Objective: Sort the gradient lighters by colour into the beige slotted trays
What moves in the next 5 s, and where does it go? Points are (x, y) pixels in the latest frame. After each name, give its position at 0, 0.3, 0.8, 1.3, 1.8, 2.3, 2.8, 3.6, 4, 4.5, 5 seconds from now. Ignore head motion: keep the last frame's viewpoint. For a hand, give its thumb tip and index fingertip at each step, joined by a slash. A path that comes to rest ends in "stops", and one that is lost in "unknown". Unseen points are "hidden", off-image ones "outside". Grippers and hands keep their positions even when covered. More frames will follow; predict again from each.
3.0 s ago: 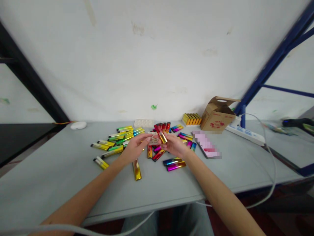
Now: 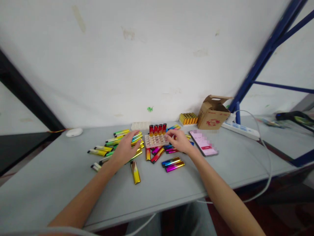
red-gold gradient lighter: (158, 155) (156, 157) (158, 144) (169, 135) (171, 136) (165, 137) (169, 136) (170, 136) (169, 137) (168, 136) (165, 137)
left hand: (140, 140)/(141, 133) (144, 144)/(147, 140) (143, 143)/(146, 137) (145, 144)/(147, 138) (148, 146)/(149, 139) (149, 148)/(151, 142) (149, 147)/(151, 143) (149, 147)/(151, 143) (149, 147)/(151, 143) (146, 144)/(149, 146) (146, 146)/(149, 145)
right hand: (165, 138)/(164, 140) (158, 160)/(153, 161) (157, 146)/(156, 144) (167, 130)/(165, 132) (172, 124)/(170, 138) (165, 129)/(162, 134) (170, 126)/(171, 139) (169, 128)/(170, 138) (168, 129)/(170, 139) (168, 128)/(167, 139) (167, 134)/(158, 133)

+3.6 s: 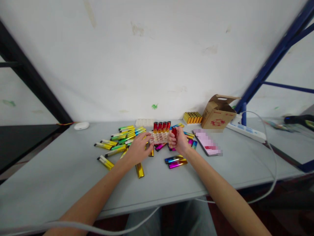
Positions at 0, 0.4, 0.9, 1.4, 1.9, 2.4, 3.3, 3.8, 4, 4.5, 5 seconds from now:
red-gold gradient lighter: (174, 134) (173, 134) (172, 133) (170, 134) (168, 136) (158, 128) (151, 128) stops
blue-gold gradient lighter: (174, 159) (174, 159) (174, 159) (174, 159) (174, 159) (174, 159) (174, 159) (174, 159) (174, 159) (172, 159) (166, 140)
right hand: (173, 126)/(174, 136) (172, 126)/(174, 136) (172, 125)/(171, 136) (171, 131)/(163, 129) (166, 133)/(163, 136) (158, 130)/(156, 126) (154, 126)/(153, 120) (176, 135)/(172, 135) (174, 144)/(171, 146) (171, 162)/(169, 158) (166, 138)/(164, 137)

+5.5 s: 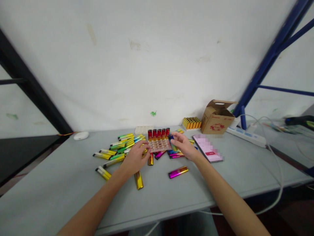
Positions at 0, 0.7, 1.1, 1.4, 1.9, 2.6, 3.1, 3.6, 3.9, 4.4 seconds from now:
red-gold gradient lighter: (151, 159) (151, 159) (150, 157) (150, 157) (149, 155) (152, 140) (166, 140) (184, 133) (180, 134) (182, 136)
blue-gold gradient lighter: (173, 144) (163, 163) stops
left hand: (149, 150)/(151, 150) (148, 153)/(144, 157) (151, 158)/(147, 161) (150, 156)/(148, 159) (150, 156)/(147, 162) (150, 147)/(150, 145) (155, 151)/(156, 149) (152, 150)/(153, 149) stops
right hand: (170, 142)/(170, 138) (161, 161)/(161, 159) (163, 152)/(163, 154) (162, 152)/(161, 154) (161, 152)/(160, 153) (162, 145)/(159, 145) (168, 136)/(163, 139) (183, 127)/(181, 130) (179, 129)/(179, 132) (183, 128)/(183, 139)

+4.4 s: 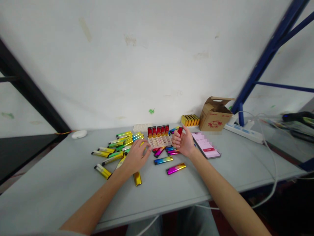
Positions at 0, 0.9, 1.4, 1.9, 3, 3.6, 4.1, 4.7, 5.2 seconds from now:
red-gold gradient lighter: (180, 133) (176, 134) (176, 134) (181, 134) (171, 138) (175, 132) (173, 132) (169, 132) (167, 132)
right hand: (181, 125)/(181, 136) (177, 127)/(176, 137) (177, 127)/(176, 137) (181, 128)/(182, 135) (171, 133)/(169, 135) (174, 130)/(172, 128) (170, 133)/(169, 131) (171, 134)/(171, 127) (163, 146)/(159, 146)

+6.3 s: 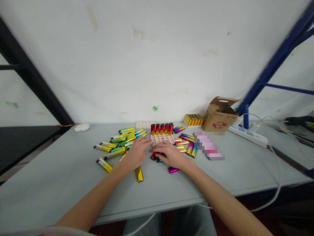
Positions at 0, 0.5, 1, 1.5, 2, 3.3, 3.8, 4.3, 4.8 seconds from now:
red-gold gradient lighter: (156, 155) (157, 156) (155, 156) (155, 155) (162, 142) (179, 134) stops
left hand: (143, 149)/(154, 143) (144, 147)/(154, 143) (141, 143)/(149, 140) (141, 143)/(148, 141) (144, 142)/(148, 140) (148, 145)/(151, 144) stops
right hand: (156, 155)/(152, 155) (158, 158)/(151, 157) (157, 159)/(151, 156) (155, 157)/(150, 154) (158, 143)/(162, 139) (180, 125)/(179, 137) (179, 126)/(181, 139) (179, 126)/(181, 139) (176, 129)/(178, 139)

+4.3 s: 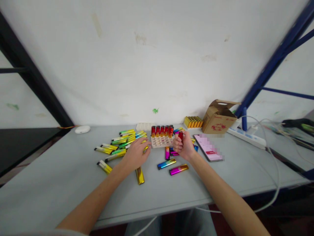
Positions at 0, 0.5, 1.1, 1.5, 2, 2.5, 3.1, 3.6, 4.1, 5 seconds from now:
red-gold gradient lighter: (181, 137) (178, 137) (178, 138) (178, 137) (175, 137) (171, 135) (172, 134) (169, 132) stops
left hand: (149, 147)/(152, 145) (149, 147)/(152, 145) (149, 147)/(152, 145) (149, 147)/(152, 146) (152, 151)/(153, 142) (153, 154)/(155, 145) (153, 154)/(155, 145) (154, 155)/(156, 145) (154, 155)/(155, 145) (149, 145)/(150, 146)
right hand: (180, 129)/(181, 140) (177, 131)/(179, 141) (177, 131)/(179, 141) (177, 130)/(178, 141) (175, 131)/(171, 135) (171, 137)/(169, 134) (171, 137)/(172, 129) (173, 135)/(169, 129) (173, 135)/(172, 127) (180, 140)/(179, 141)

